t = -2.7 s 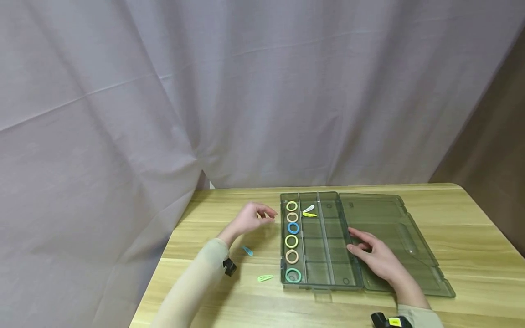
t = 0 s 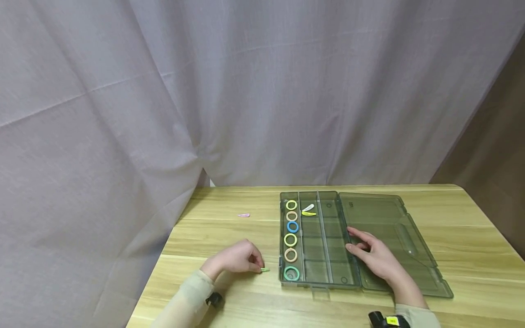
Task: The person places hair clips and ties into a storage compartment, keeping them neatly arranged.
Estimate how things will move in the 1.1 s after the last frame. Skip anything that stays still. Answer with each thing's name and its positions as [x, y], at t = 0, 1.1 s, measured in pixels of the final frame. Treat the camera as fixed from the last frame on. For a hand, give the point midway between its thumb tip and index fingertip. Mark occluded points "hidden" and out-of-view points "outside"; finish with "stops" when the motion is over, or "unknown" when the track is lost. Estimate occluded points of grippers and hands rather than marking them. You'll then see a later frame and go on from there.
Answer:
light green hair clip: [264, 270] [302, 222]
left hand: [270, 269] [306, 223]

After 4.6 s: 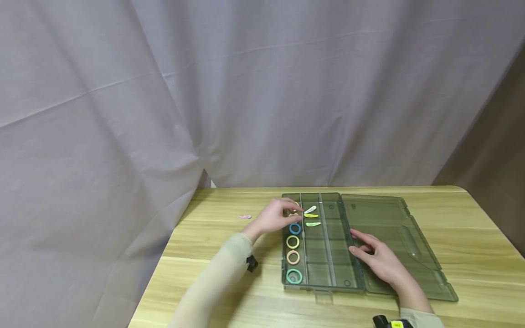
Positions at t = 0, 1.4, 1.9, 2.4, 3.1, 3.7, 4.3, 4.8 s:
blue hair clip: hidden [249, 250] [249, 251] [250, 251] [250, 249] [255, 239] [261, 232] [268, 230]
left hand: [310, 215] [259, 250] [259, 250] [259, 250] [259, 251] [264, 241] [271, 234] [277, 231]

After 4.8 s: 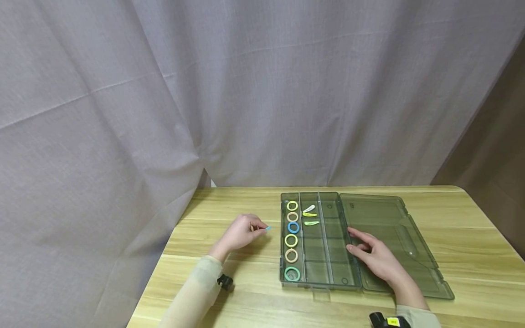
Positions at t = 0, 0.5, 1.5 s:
blue hair clip: [267, 229] [283, 222] hidden
left hand: [276, 230] [290, 223] [321, 230]

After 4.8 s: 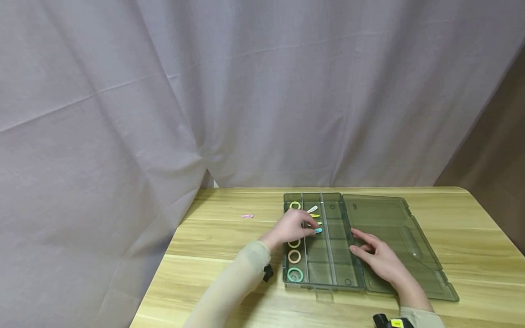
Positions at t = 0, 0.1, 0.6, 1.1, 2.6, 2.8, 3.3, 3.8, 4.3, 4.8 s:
pink hair clip: [247, 216] [247, 216] [247, 216] hidden [249, 215] [249, 215] [249, 215] [249, 215] [251, 215] [260, 214]
left hand: [325, 229] [323, 228] [297, 223] [266, 220] [261, 215] [261, 215] [260, 215] [260, 215] [261, 215] [271, 214]

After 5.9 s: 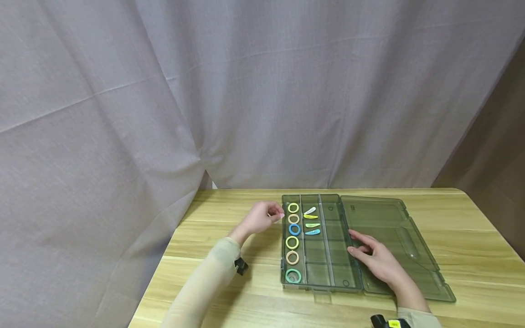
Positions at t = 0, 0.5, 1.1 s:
pink hair clip: [281, 215] [302, 227] [318, 235]
left hand: [291, 216] [313, 228] [329, 234]

